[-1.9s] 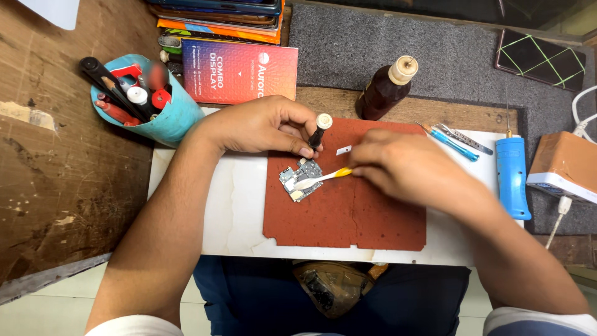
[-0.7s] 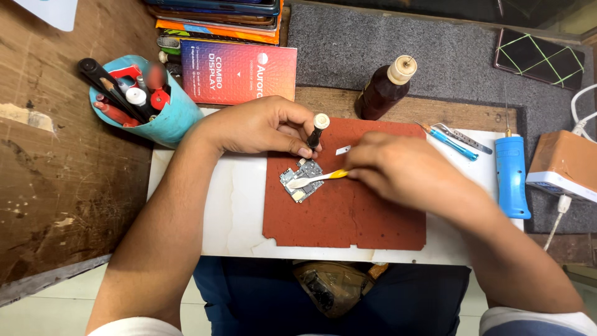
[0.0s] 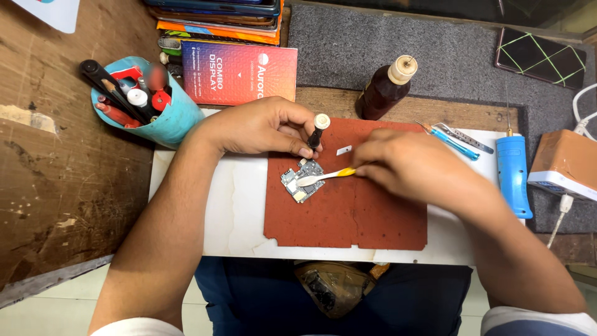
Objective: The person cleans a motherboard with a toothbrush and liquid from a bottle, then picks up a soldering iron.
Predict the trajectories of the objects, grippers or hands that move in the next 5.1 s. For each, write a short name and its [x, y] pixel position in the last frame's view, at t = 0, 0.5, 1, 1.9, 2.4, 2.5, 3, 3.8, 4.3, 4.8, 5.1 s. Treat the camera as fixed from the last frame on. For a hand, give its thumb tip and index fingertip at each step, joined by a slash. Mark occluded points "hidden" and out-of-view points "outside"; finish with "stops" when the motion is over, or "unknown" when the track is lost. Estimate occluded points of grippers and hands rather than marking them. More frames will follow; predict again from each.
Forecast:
yellow and white toothbrush: [347, 172] [337, 169] [353, 163] [336, 180] [358, 169] [368, 168] [362, 175] [359, 167] [358, 162] [337, 178] [334, 181]
black screwdriver with white cap: [316, 137] [317, 137] [316, 137] [315, 139] [318, 144] [321, 148] [308, 145] [304, 141] [303, 152] stops
left hand: [309, 155]/[314, 151] [309, 155]/[314, 151] [308, 154]/[315, 151] [308, 155]/[315, 152] [307, 159]/[323, 143] [309, 161]/[324, 146] [312, 164]/[324, 151] [300, 128]/[313, 156] [310, 137]/[308, 173] [312, 131]/[302, 167] [314, 132]/[304, 167]
right hand: [362, 175]/[356, 164] [354, 173]/[349, 163] [369, 164]/[365, 157] [352, 183]/[347, 173] [371, 171]/[368, 159] [381, 170]/[379, 157] [377, 178]/[370, 165] [376, 171]/[370, 158] [370, 164]/[369, 156] [353, 183]/[353, 177] [352, 185]/[348, 178]

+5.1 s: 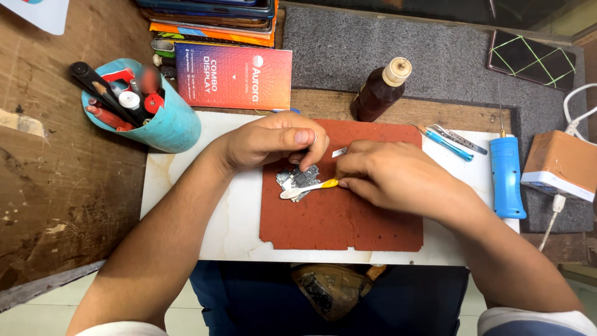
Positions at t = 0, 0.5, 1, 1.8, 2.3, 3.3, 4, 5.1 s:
yellow and white toothbrush: [330, 184] [368, 169] stops
brown bottle with needle cap: [380, 92] [380, 92] [376, 94] [384, 140] [363, 140] [354, 143] [351, 144] [380, 90]
black screwdriver with white cap: [298, 153] [302, 152] [303, 149] [285, 147] stops
left hand: [310, 134]/[301, 169] [308, 136]/[301, 170] [300, 133]/[328, 168] [289, 127]/[290, 152] [290, 132]/[293, 149] stops
right hand: [348, 187]/[345, 180] [391, 151]/[388, 144] [365, 115]/[387, 80] [391, 162]/[367, 121] [374, 155]/[352, 121] [369, 156]/[347, 121] [365, 157]/[342, 124] [370, 109]/[388, 70]

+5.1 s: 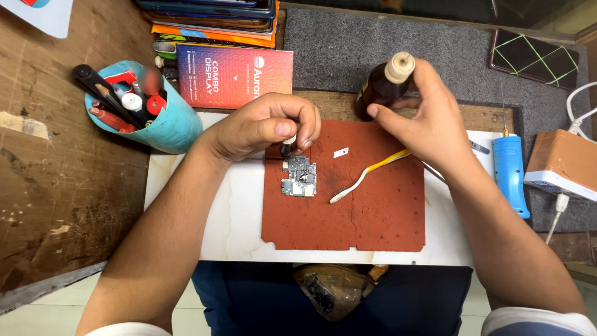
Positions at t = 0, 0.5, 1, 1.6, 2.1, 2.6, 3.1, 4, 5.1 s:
yellow and white toothbrush: [372, 168] [372, 168] [370, 168] [348, 159] [339, 173] [337, 178] [338, 174] [343, 168] [335, 179]
left hand: [292, 130]/[297, 145] [291, 133]/[298, 149] [288, 137]/[294, 153] stops
right hand: [372, 109]/[390, 70] [379, 122]/[416, 64] [387, 173]/[385, 157] [360, 161]/[361, 154] [357, 175]/[354, 171] [354, 181]/[352, 175] [355, 177]/[351, 169] [362, 171]/[358, 164] [354, 182]/[353, 175]

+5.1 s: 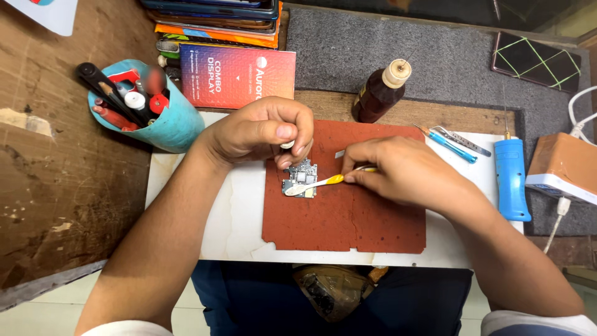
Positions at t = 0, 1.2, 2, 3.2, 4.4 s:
yellow and white toothbrush: [336, 179] [351, 171] [348, 177] [342, 175] [341, 175]
right hand: [355, 183]/[354, 175] [360, 172]/[361, 163] [362, 177]/[359, 171] [354, 177]/[353, 171] [352, 179]/[357, 172]

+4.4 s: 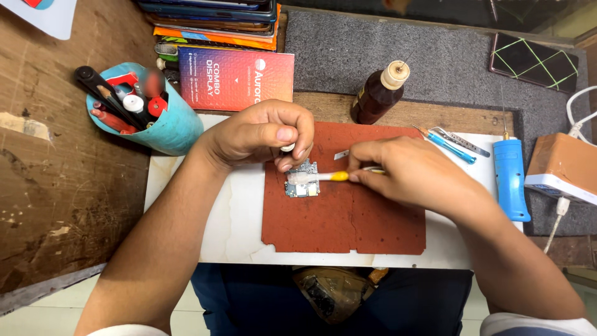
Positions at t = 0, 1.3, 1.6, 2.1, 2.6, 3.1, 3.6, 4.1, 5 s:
yellow and white toothbrush: [340, 176] [345, 169] [348, 163] [346, 169] [341, 171] [344, 171] [345, 165] [350, 174] [339, 178]
left hand: [292, 135]/[294, 157] [294, 136]/[296, 155] [293, 137]/[294, 157] [293, 136]/[295, 158] [290, 121]/[293, 150] [290, 118]/[291, 153] [289, 119]/[291, 155] [291, 121]/[292, 155] [285, 109]/[293, 155]
right hand: [352, 180]/[357, 174] [358, 170]/[357, 164] [358, 163]/[359, 159] [365, 170]/[360, 165] [356, 172]/[357, 168] [358, 176]/[357, 168] [355, 166]/[359, 162] [361, 176]/[362, 170] [353, 178]/[355, 173]

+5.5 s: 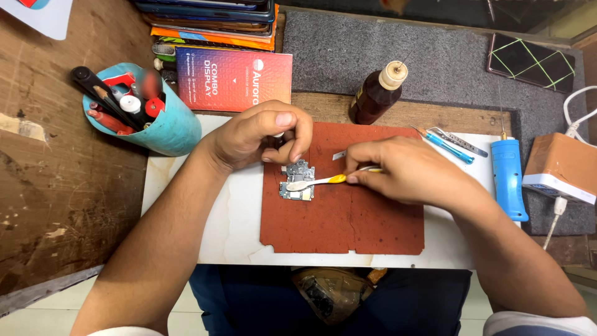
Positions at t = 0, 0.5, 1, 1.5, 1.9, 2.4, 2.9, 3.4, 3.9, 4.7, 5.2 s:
yellow and white toothbrush: [338, 178] [338, 168] [350, 167] [342, 182] [341, 168] [339, 173] [338, 161] [329, 178] [331, 176] [336, 176] [343, 169]
black screwdriver with white cap: [279, 142] [274, 136] [287, 127] [289, 135] [288, 138] [286, 146] [277, 137] stops
left hand: [290, 119]/[288, 158] [270, 98]/[267, 155] [304, 138]/[288, 136] [301, 140]/[285, 145] [301, 141]/[289, 146] [313, 143]/[283, 141] [292, 126]/[274, 133] [293, 125]/[274, 134] [292, 126]/[272, 135] [294, 125]/[276, 133] [293, 125]/[277, 133]
right hand: [352, 181]/[350, 174] [350, 172]/[354, 165] [362, 169]/[370, 161] [354, 185]/[352, 176] [354, 170]/[353, 164] [351, 175]/[351, 171] [353, 165]/[355, 160] [344, 181]/[343, 175] [349, 181]/[346, 174] [352, 181]/[347, 173] [356, 173]/[351, 165]

